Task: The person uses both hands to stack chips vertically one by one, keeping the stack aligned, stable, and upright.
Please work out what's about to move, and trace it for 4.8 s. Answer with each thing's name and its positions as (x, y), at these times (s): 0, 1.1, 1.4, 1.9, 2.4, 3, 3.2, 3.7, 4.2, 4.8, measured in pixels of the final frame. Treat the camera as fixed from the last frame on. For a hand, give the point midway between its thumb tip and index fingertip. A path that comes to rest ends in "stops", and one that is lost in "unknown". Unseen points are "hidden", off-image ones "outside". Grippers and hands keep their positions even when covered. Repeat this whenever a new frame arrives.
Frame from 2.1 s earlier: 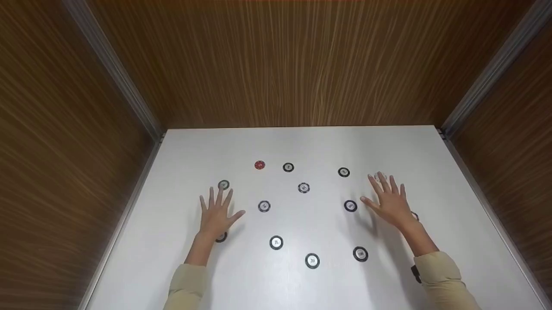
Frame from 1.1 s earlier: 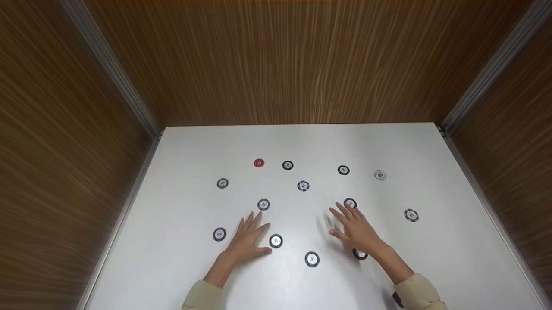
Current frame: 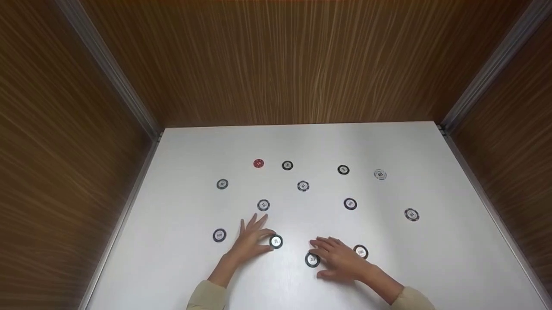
green poker chip: (276, 241) (276, 242) (277, 242) (279, 241) (280, 241) (284, 239) (285, 239) (288, 238) (291, 238) (294, 238)
green poker chip: (312, 259) (310, 261) (311, 260) (313, 255) (319, 243) (323, 237) (323, 235) (320, 230) (316, 229) (308, 230)
left hand: (279, 239) (279, 239) (280, 239) (282, 239) (283, 239) (287, 237) (288, 236) (292, 236) (295, 235) (298, 235)
right hand: (318, 260) (313, 261) (313, 261) (314, 257) (320, 247) (325, 240) (325, 238) (321, 234) (318, 233) (308, 234)

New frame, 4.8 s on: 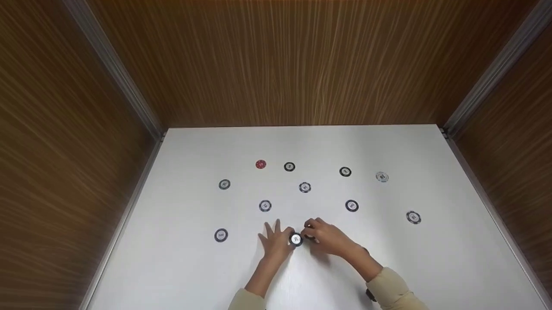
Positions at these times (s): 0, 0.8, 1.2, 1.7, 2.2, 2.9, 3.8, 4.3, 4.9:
green poker chip: (310, 232) (298, 236) (297, 236) (296, 236) (296, 237) (296, 238) (299, 237) (300, 234) (300, 232)
right hand: (310, 236) (299, 241) (297, 239) (298, 237) (298, 237) (297, 237) (336, 238) (358, 251) (361, 250)

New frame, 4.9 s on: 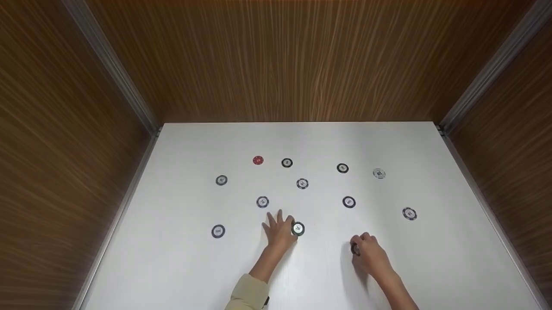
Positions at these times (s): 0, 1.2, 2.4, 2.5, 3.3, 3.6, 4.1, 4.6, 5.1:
black poker chip: (355, 249) (335, 231) (303, 226) (302, 226) (298, 227) stops
right hand: (358, 246) (335, 231) (306, 226) (305, 226) (299, 225) stops

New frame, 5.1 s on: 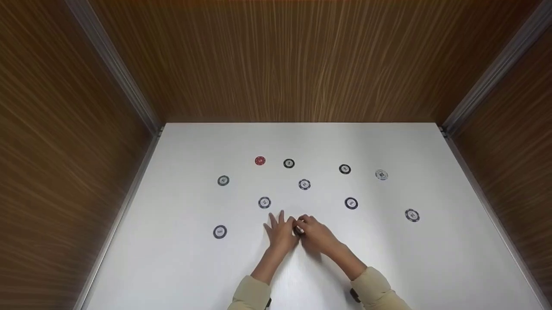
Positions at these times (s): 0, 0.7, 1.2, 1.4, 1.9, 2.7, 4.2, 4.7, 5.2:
purple poker chip with white edge marks: (412, 215) (412, 215) (412, 215) (412, 215) (410, 214) (408, 213) (404, 214) (394, 214) (380, 214)
right hand: (303, 226) (305, 225) (337, 205) (355, 198) (395, 197) (407, 205) (400, 211) (392, 212) (378, 210)

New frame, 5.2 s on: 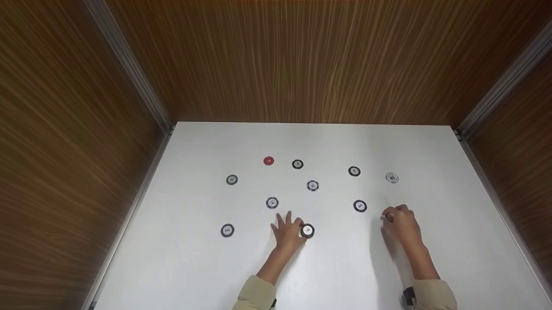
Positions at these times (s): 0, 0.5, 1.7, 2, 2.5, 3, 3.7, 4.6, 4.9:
purple poker chip with white edge marks: (390, 218) (375, 221) (333, 225) (324, 226) (315, 228) (311, 229) stops
right hand: (387, 214) (374, 219) (332, 225) (324, 226) (317, 227) (312, 228) (310, 228) (316, 226) (333, 218)

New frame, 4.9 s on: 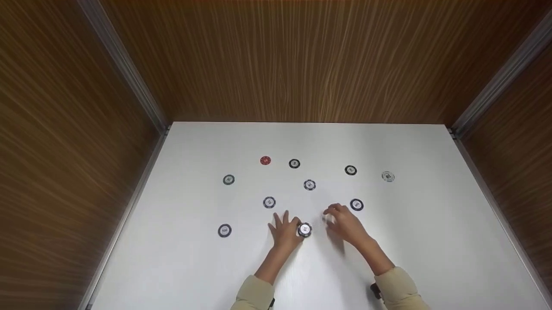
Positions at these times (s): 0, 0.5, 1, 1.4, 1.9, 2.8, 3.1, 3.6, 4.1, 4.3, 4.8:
dark purple poker chip: (357, 205) (357, 205) (356, 204) (354, 205) (353, 207) (352, 208) (347, 211) (333, 216) (319, 222) (313, 224) (306, 227)
right hand: (330, 217) (358, 206) (360, 204) (358, 204) (354, 204) (351, 210) (346, 213) (332, 220) (317, 226) (313, 227) (307, 231)

